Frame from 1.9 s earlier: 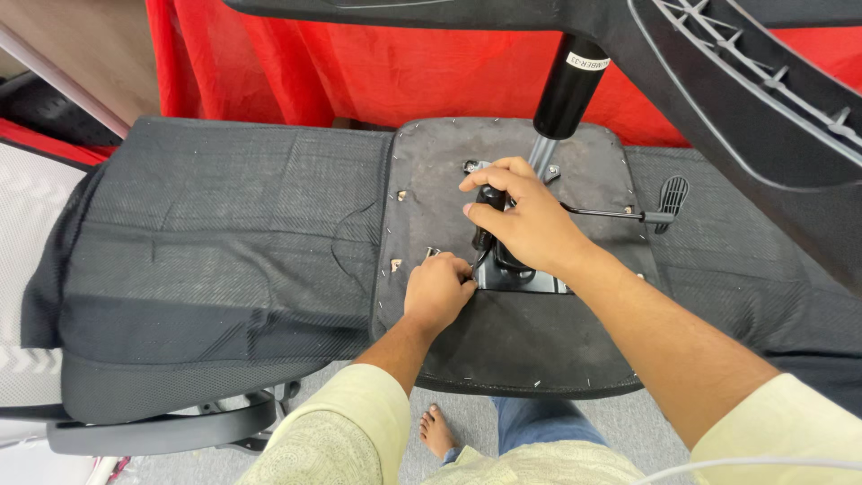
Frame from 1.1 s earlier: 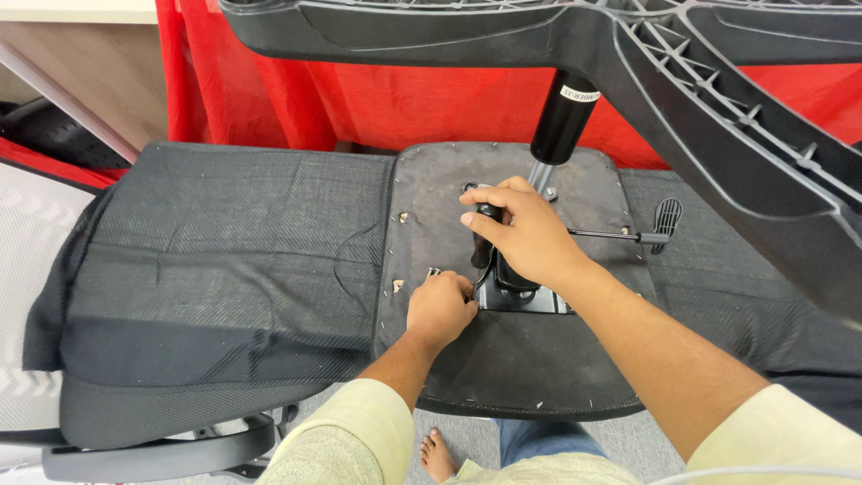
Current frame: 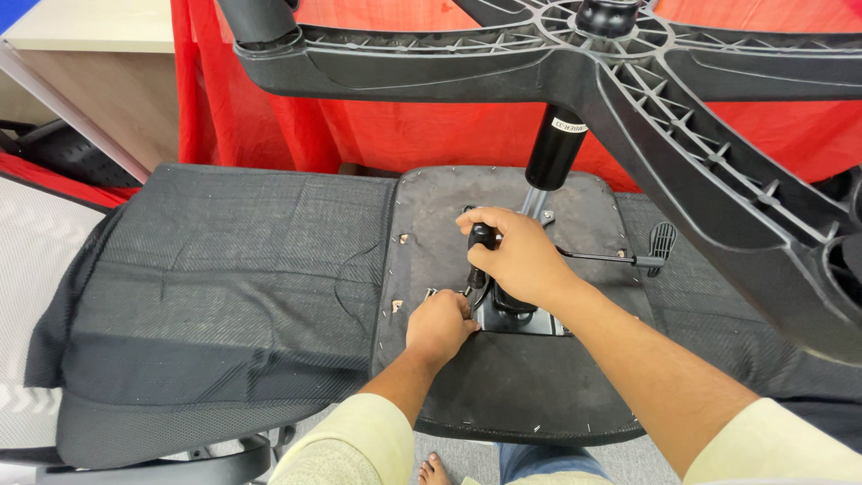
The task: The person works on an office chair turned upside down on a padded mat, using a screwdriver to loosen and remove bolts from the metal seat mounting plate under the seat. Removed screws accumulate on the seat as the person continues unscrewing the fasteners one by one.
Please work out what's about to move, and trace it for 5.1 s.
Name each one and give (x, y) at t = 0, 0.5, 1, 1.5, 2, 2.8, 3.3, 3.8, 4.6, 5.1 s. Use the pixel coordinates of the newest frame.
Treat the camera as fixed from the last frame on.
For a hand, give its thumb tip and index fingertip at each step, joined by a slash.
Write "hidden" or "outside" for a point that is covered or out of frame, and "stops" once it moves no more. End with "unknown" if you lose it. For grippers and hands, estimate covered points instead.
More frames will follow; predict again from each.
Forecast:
right hand: (471, 255)/(462, 230) (467, 246)/(465, 214) (458, 255)/(459, 231) (460, 250)/(463, 230) (474, 256)/(464, 228) (460, 252)/(459, 236) (460, 246)/(459, 227) (472, 253)/(462, 221) (454, 252)/(453, 233) (472, 253)/(460, 227)

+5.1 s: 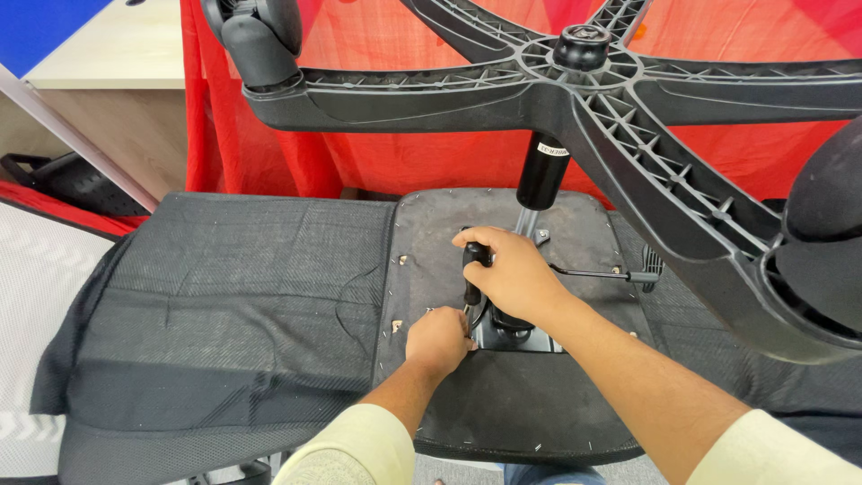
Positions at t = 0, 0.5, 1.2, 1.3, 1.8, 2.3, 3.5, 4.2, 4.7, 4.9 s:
right hand: (471, 269)/(458, 245) (461, 266)/(458, 230) (456, 264)/(454, 229) (466, 268)/(456, 244) (458, 266)/(452, 234) (451, 267)/(449, 254) (453, 267)/(450, 246) (455, 270)/(442, 242) (457, 261)/(453, 225) (463, 270)/(450, 246)

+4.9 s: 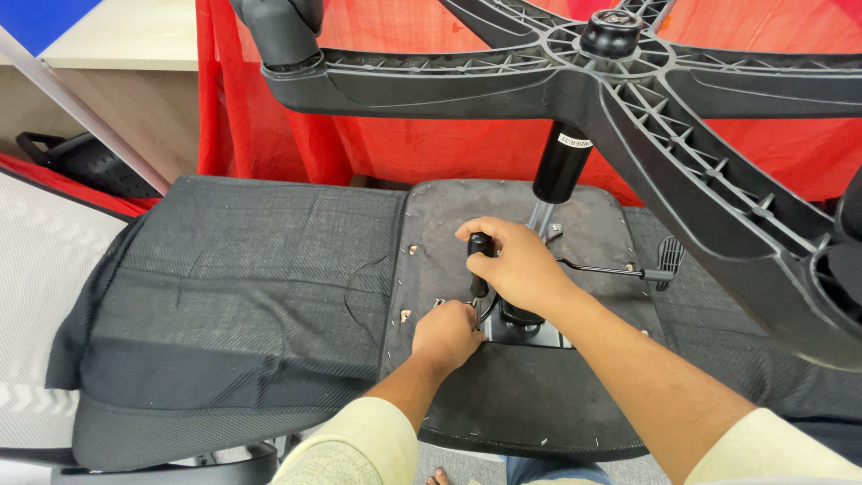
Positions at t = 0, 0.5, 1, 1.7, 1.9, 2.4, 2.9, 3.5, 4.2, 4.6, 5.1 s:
right hand: (473, 264)/(461, 239) (472, 254)/(469, 228) (468, 256)/(469, 241) (460, 259)/(465, 241) (466, 256)/(464, 234) (456, 256)/(460, 237) (470, 251)/(460, 222) (467, 256)/(462, 230) (468, 253)/(465, 225) (455, 253)/(463, 232) (477, 255)/(466, 229)

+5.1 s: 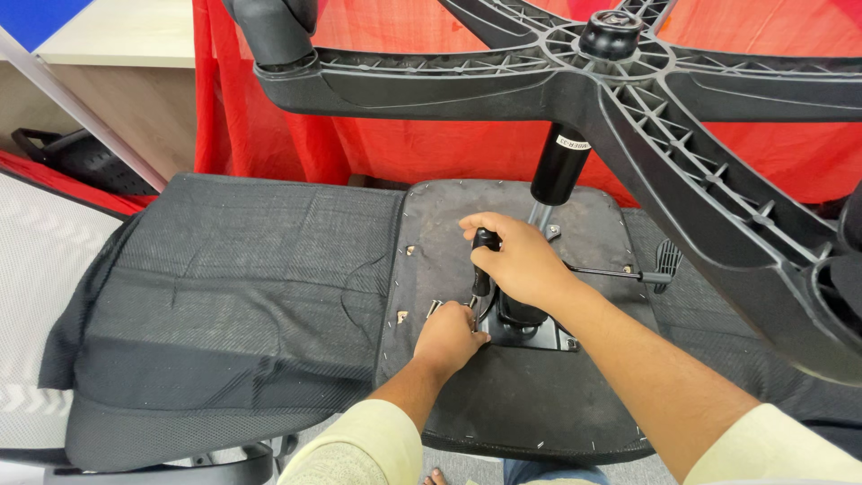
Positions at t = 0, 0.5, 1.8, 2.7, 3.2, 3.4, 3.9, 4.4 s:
right hand: (477, 257)/(467, 230) (468, 257)/(464, 225) (452, 257)/(448, 227) (454, 263)/(444, 237) (462, 272)/(449, 237) (472, 277)/(460, 252) (474, 260)/(459, 237) (467, 253)/(476, 223)

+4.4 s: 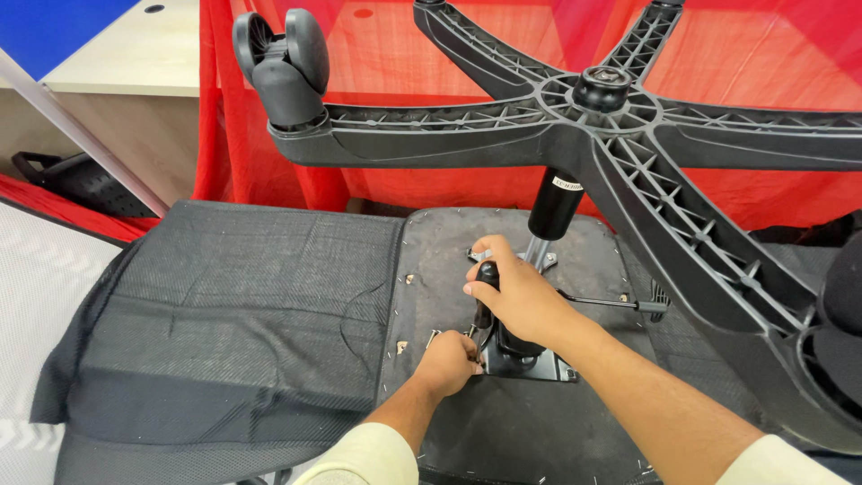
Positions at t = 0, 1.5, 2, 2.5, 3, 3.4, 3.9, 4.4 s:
black-handled screwdriver: (482, 314) (518, 328) (517, 327) (537, 340) (599, 351) (612, 375) (602, 413) (630, 384)
silver bolt: hidden hidden (458, 361) (447, 359) (445, 362) (430, 365) (449, 361) (449, 361)
left hand: (479, 372)/(477, 364) (480, 377)/(478, 366) (459, 365)/(463, 362) (457, 371)/(451, 353) (452, 376)/(458, 368) (447, 393)/(438, 364) (555, 446)/(538, 407) (583, 404)/(585, 399)
right hand: (469, 288)/(477, 258) (528, 314)/(527, 290) (540, 309)/(539, 287) (569, 311)/(568, 291) (632, 319)/(633, 303) (646, 347)/(648, 328) (619, 390)/(630, 369) (634, 370)/(636, 351)

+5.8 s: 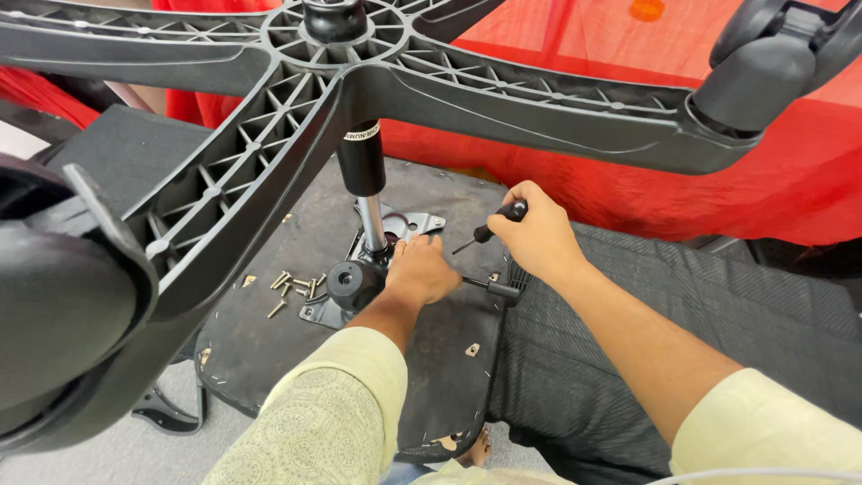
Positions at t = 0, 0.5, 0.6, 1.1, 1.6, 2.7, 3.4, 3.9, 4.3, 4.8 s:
black-handled screwdriver: (486, 232) (473, 236) (466, 218) (445, 205) (442, 208) (431, 213) (420, 198) (421, 191) (429, 190) (435, 191)
left hand: (451, 274)/(435, 239) (449, 264)/(425, 241) (440, 269)/(426, 247) (431, 270)/(426, 245) (432, 272)/(429, 244) (438, 215)/(437, 194) (428, 204)/(428, 193) (430, 206)/(428, 193) (428, 220)/(421, 195) (417, 259)/(426, 225)
right hand: (495, 221)/(507, 212) (470, 231)/(481, 220) (467, 214)/(476, 201) (445, 205)/(456, 190) (431, 192)/(454, 192) (429, 195)/(435, 184) (428, 198)/(407, 174) (427, 188)/(416, 162) (422, 184)/(416, 145) (430, 185)/(444, 169)

